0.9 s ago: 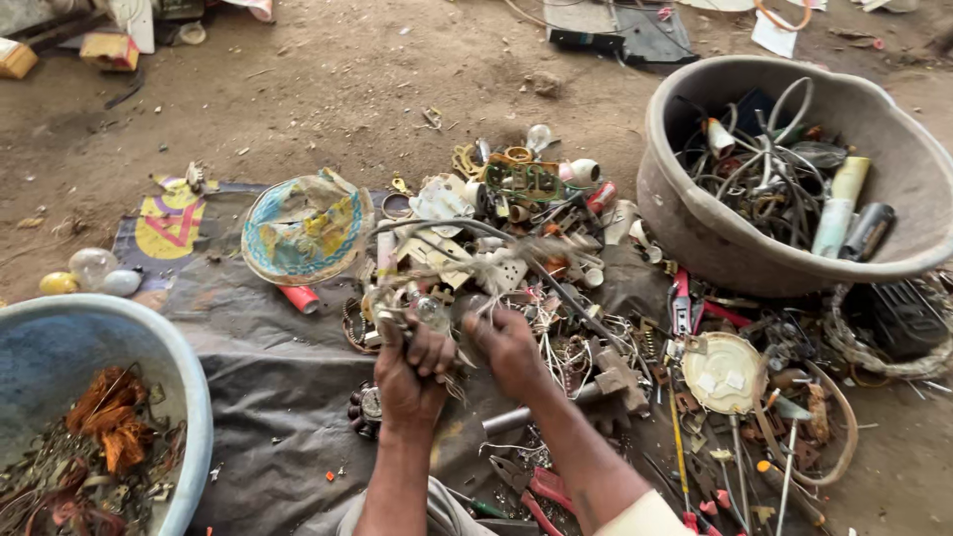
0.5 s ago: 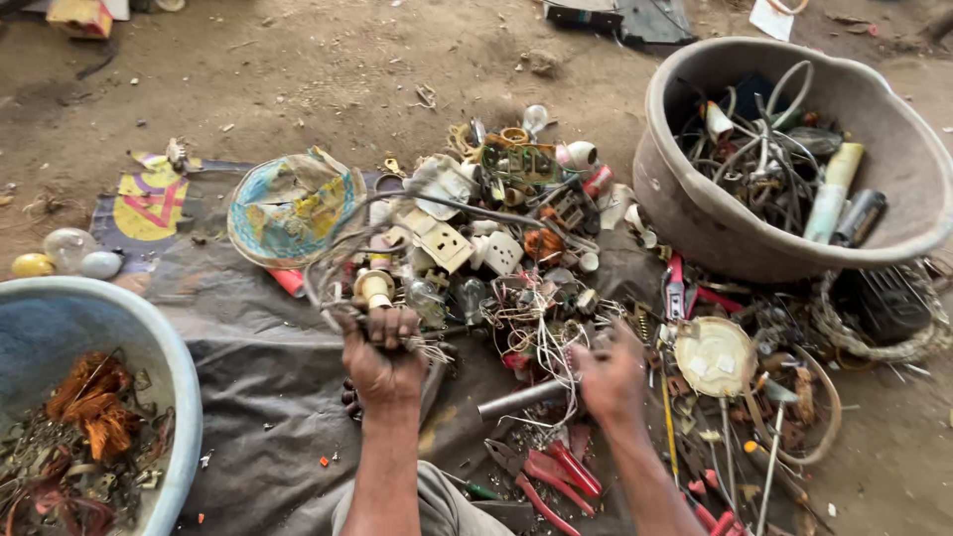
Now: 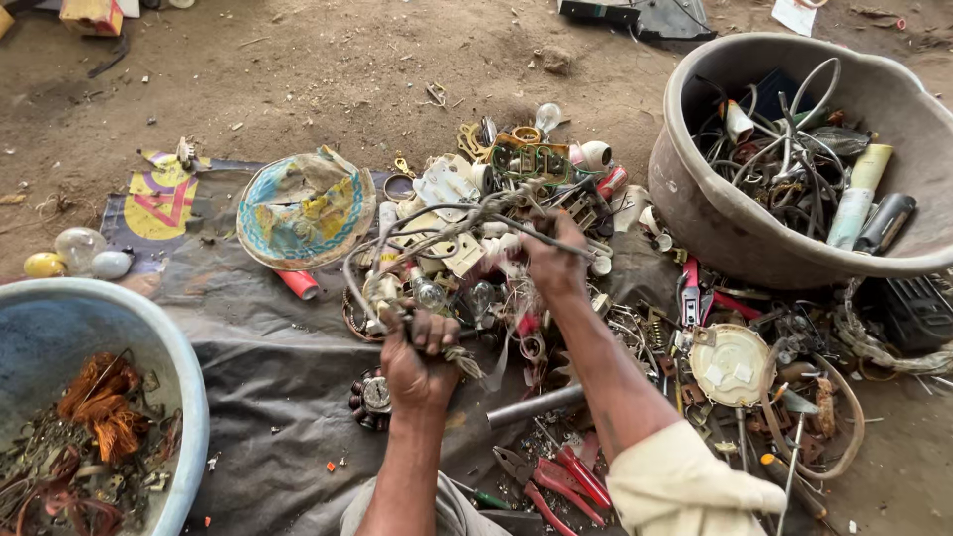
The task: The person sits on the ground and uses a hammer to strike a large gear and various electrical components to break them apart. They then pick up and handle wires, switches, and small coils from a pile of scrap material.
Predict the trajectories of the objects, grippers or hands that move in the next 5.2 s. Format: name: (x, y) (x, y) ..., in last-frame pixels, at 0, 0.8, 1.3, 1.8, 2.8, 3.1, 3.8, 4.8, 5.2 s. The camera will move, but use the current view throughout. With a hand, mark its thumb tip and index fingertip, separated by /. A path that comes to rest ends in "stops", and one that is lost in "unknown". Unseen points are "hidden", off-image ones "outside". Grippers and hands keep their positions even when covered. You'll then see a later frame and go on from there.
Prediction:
grey cable bundle with twisted white wire: (424, 238) (601, 342) (632, 420) (639, 443) (612, 390) (637, 433) (663, 398) (576, 357) (573, 343)
tangle of thin white wires with red part: (521, 305) (551, 310) stops
left hand: (378, 309)/(405, 307) (584, 417)/(587, 399) (546, 373)/(554, 389) (451, 324)/(461, 340) (619, 411)/(627, 431) (551, 481)/(566, 519) (626, 451)/(624, 414) (539, 344)/(513, 347) (546, 359)/(534, 352)
right hand: (527, 236)/(530, 220) (676, 355)/(642, 349) (715, 431)/(691, 439) (749, 434)/(729, 449) (693, 389)/(673, 391) (695, 385)/(683, 395) (704, 407)/(684, 411) (640, 441)/(608, 434) (675, 411)/(662, 398)

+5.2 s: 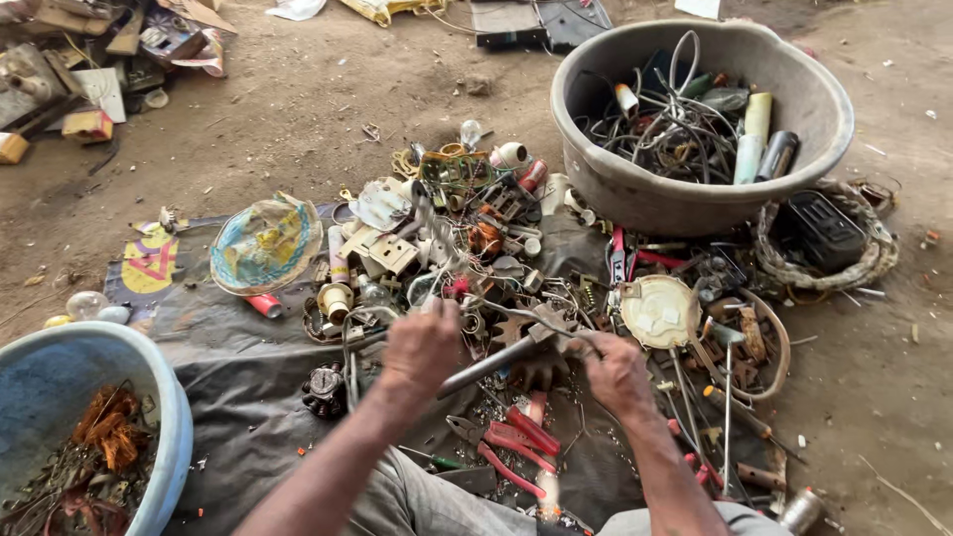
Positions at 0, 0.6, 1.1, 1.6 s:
grey cable bundle with twisted white wire: (476, 302) (523, 344) (518, 336) (512, 330)
hammer with metal pipe handle: (499, 360) (499, 360) (490, 360) (540, 440)
left hand: (447, 316)/(439, 314) (476, 343)/(475, 344) stops
right hand: (583, 347)/(574, 340) (618, 328)/(620, 320) (484, 355)/(478, 368) (539, 476)/(545, 478)

